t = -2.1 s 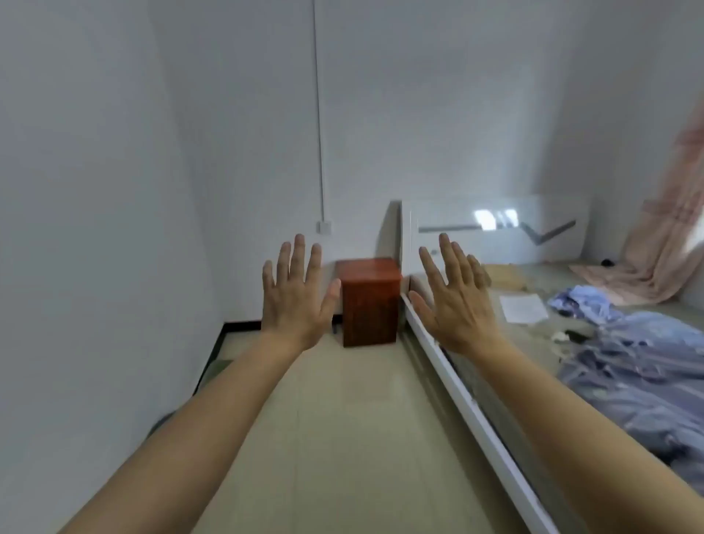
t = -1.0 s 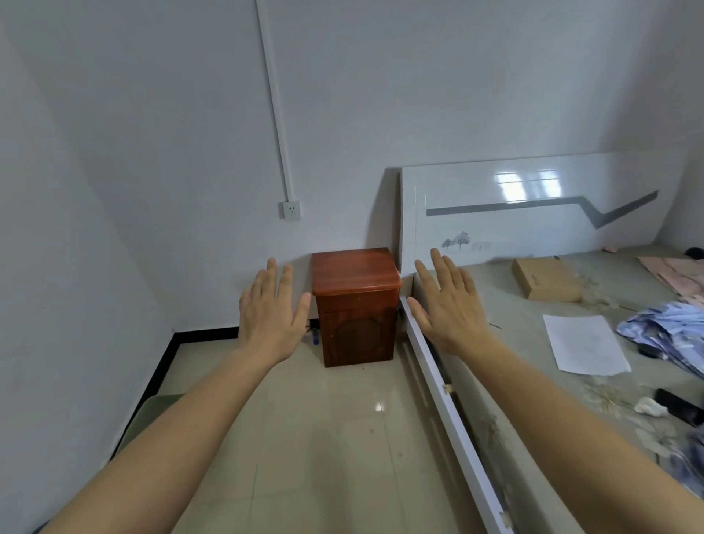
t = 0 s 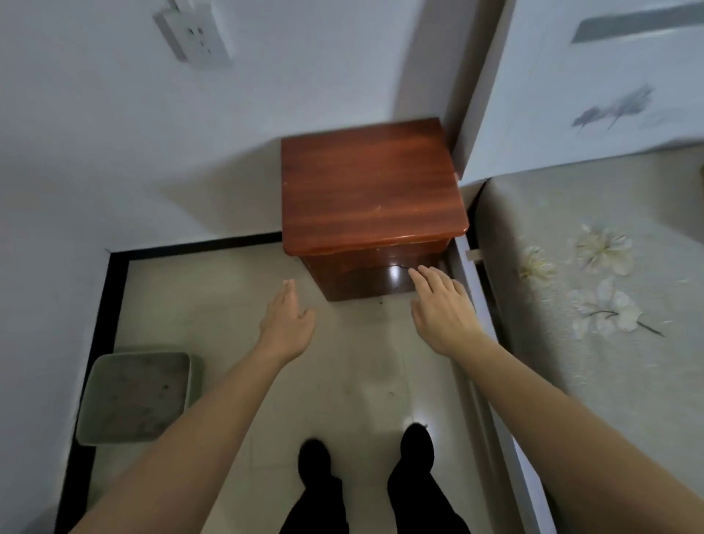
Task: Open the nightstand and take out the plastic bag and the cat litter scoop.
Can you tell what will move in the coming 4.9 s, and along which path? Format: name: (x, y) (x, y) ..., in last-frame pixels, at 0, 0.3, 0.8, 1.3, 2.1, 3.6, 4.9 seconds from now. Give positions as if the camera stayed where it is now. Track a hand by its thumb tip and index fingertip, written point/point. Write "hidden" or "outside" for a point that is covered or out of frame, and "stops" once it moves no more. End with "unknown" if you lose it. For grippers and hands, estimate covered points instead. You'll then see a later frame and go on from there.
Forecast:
red-brown wooden nightstand door: (372, 277) (372, 277) (363, 274) (403, 276) (456, 306) (453, 290) (453, 290)
white slotted litter scoop: hidden hidden hidden (336, 266) (336, 266) (336, 251) (207, 405)
translucent plastic bag with red print: hidden hidden hidden hidden hidden (355, 259) (280, 397)
left hand: (310, 305)/(288, 279) (315, 294)/(305, 275) (312, 285)/(309, 268) (310, 288)/(318, 288) (317, 268)/(308, 259) (341, 277)/(339, 273) (216, 435)/(214, 439)
right hand: (415, 300)/(415, 268) (383, 292)/(380, 269) (364, 288)/(363, 263) (345, 281)/(352, 282) (428, 352)/(442, 336) (363, 273)/(357, 266) (236, 376)/(229, 383)

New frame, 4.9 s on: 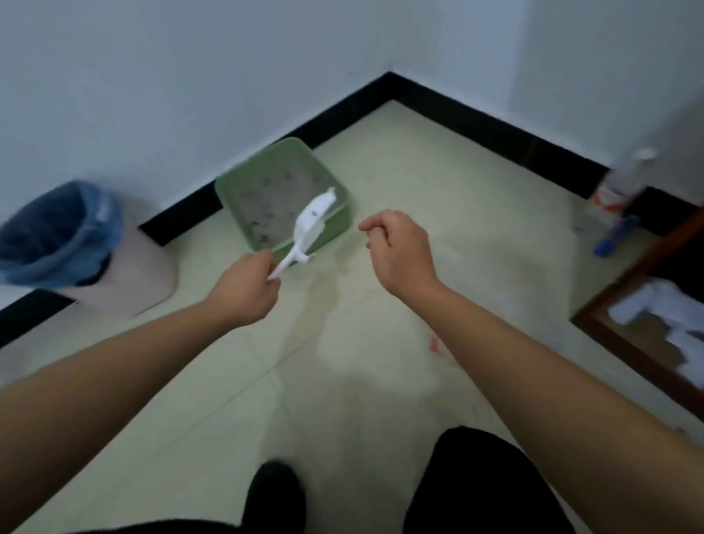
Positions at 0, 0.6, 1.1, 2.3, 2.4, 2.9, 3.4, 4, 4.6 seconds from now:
white slotted litter scoop: (308, 229) (225, 308) (240, 311) (236, 304) stops
translucent plastic bag with red print: (401, 330) (279, 297) (295, 304) (399, 378) (330, 326) (269, 317) (269, 359) stops
left hand: (275, 274)/(268, 276) (224, 341)/(226, 347) (248, 340)/(245, 355) (332, 323)/(331, 239) (314, 341)/(314, 248) (249, 303)/(250, 305) (300, 300)/(284, 269) outside outside
right hand: (378, 230)/(360, 230) (293, 330)/(298, 314) (303, 345)/(305, 327) (383, 274)/(371, 262) (348, 248)/(334, 238) (331, 303)/(326, 298) (396, 346)/(427, 335) unknown

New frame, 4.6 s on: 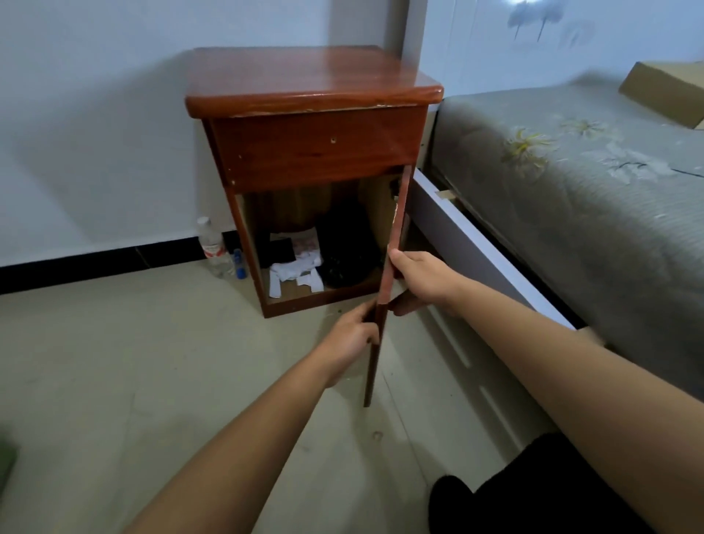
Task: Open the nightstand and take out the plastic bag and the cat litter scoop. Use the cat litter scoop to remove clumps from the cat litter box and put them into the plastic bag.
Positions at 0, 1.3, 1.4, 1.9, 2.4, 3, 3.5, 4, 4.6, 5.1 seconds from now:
red-brown wooden nightstand door: (384, 292) (330, 259) (330, 259) (330, 259) hidden hidden hidden hidden hidden hidden
left hand: (376, 337)/(393, 308) (145, 269)/(118, 261) (63, 319)/(33, 312) outside outside outside outside outside outside outside
right hand: (392, 249)/(386, 264) (243, 268)/(228, 246) (189, 289)/(172, 265) outside outside outside outside outside outside outside

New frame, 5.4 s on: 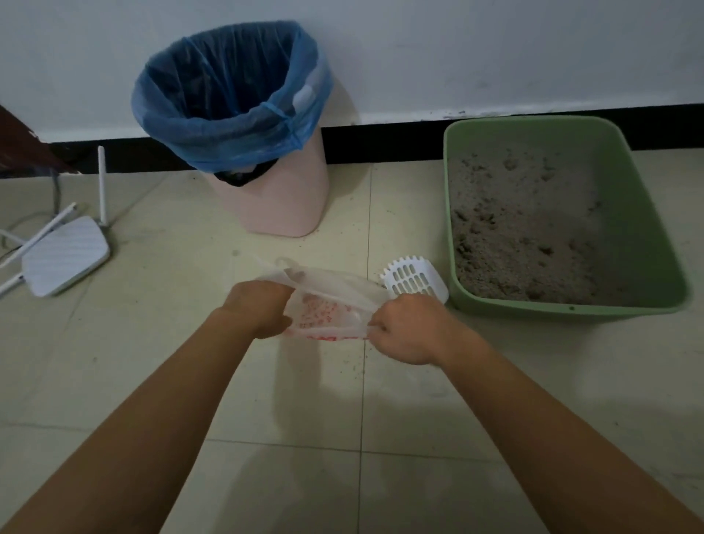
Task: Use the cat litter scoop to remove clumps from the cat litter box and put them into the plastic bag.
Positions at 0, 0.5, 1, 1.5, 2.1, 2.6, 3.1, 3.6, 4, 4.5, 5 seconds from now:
white slotted litter scoop: (416, 282) (416, 282) (416, 282) (416, 282) (416, 282) (416, 282) (415, 277) (460, 157) (578, 200) (592, 275) (536, 278)
translucent plastic bag with red print: (328, 306) (334, 328) (348, 318) (340, 317) (345, 310) (336, 295) (323, 292) (298, 291) (321, 293) stops
left hand: (291, 313)/(300, 279) (320, 356)/(328, 302) (337, 281)/(340, 269) (324, 344)/(313, 282) (316, 299)/(302, 289) (294, 298)/(273, 301) (353, 328)/(360, 297) (389, 274)/(364, 287) (455, 223)/(444, 240) (452, 233)/(448, 252) (449, 234)/(452, 256)
right hand: (373, 322)/(381, 338) (396, 333)/(372, 281) (382, 277)/(364, 251) (354, 334)/(359, 263) (365, 313)/(367, 283) (410, 288)/(407, 270) (406, 313)/(438, 287) (471, 189)/(463, 210) (588, 214)/(648, 203) (611, 273)/(647, 265) (548, 282)/(584, 290)

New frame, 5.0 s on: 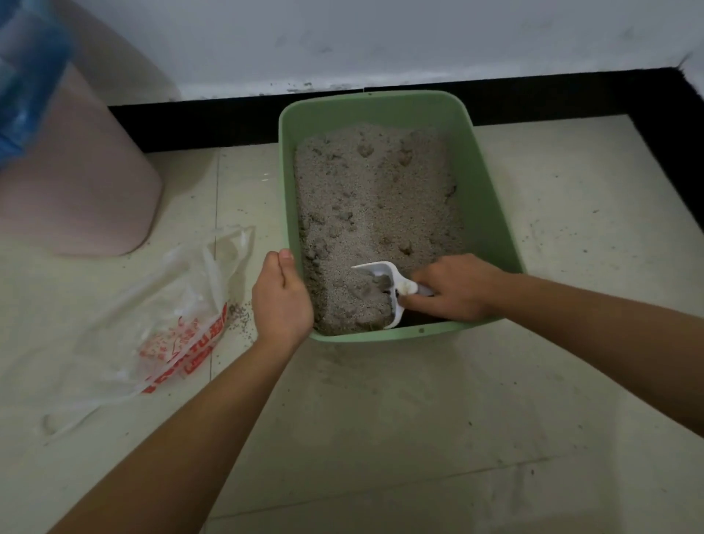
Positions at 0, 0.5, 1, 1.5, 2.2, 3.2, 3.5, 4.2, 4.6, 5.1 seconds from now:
white slotted litter scoop: (385, 290) (366, 282) (366, 269) (361, 276) (361, 275) (181, 310) (204, 279) (420, 173) (371, 191) (347, 225)
translucent plastic bag with red print: (154, 325) (154, 325) (154, 325) (154, 325) (154, 325) (166, 343) (202, 337) (196, 291) stops
left hand: (282, 250)/(292, 275) (281, 251)/(295, 274) (281, 252)/(297, 267) (279, 250)/(295, 271) (271, 280)/(297, 285) (122, 353)/(98, 328) (150, 348)/(153, 359) (293, 201)/(291, 213) (283, 202)/(287, 204) (281, 200)/(272, 190)
right hand: (397, 293)/(434, 295) (389, 287)/(428, 294) (394, 275)/(427, 286) (388, 284)/(422, 294) (386, 289)/(415, 306) (223, 312)/(213, 298) (240, 284)/(234, 263) (451, 174)/(468, 168) (389, 177)/(403, 184) (372, 215)/(389, 230)

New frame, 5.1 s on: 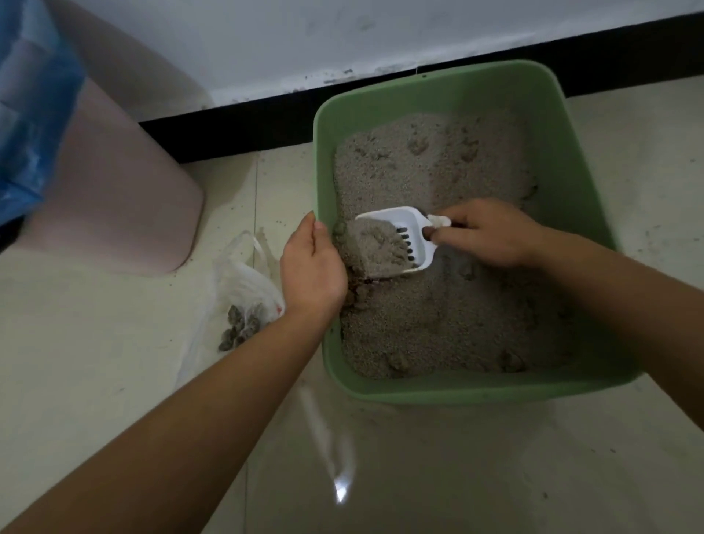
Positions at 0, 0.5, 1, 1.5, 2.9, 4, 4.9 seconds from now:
white slotted litter scoop: (394, 239) (404, 244) (409, 266) (394, 292) (312, 236) (448, 259) (411, 288)
translucent plastic bag with red print: (233, 314) (233, 314) (233, 314) (233, 314) (226, 372) (225, 340) (225, 340)
left hand: (314, 221)/(306, 206) (314, 223)/(316, 211) (316, 228)/(327, 224) (306, 268)/(337, 259) (216, 276)/(208, 257) (328, 254)/(325, 265) (324, 253)/(334, 264)
right hand: (424, 231)/(444, 247) (439, 241)/(457, 257) (445, 257)/(464, 269) (441, 284)/(470, 302) (335, 229)/(356, 214) (470, 261)/(475, 269) (450, 302)/(438, 276)

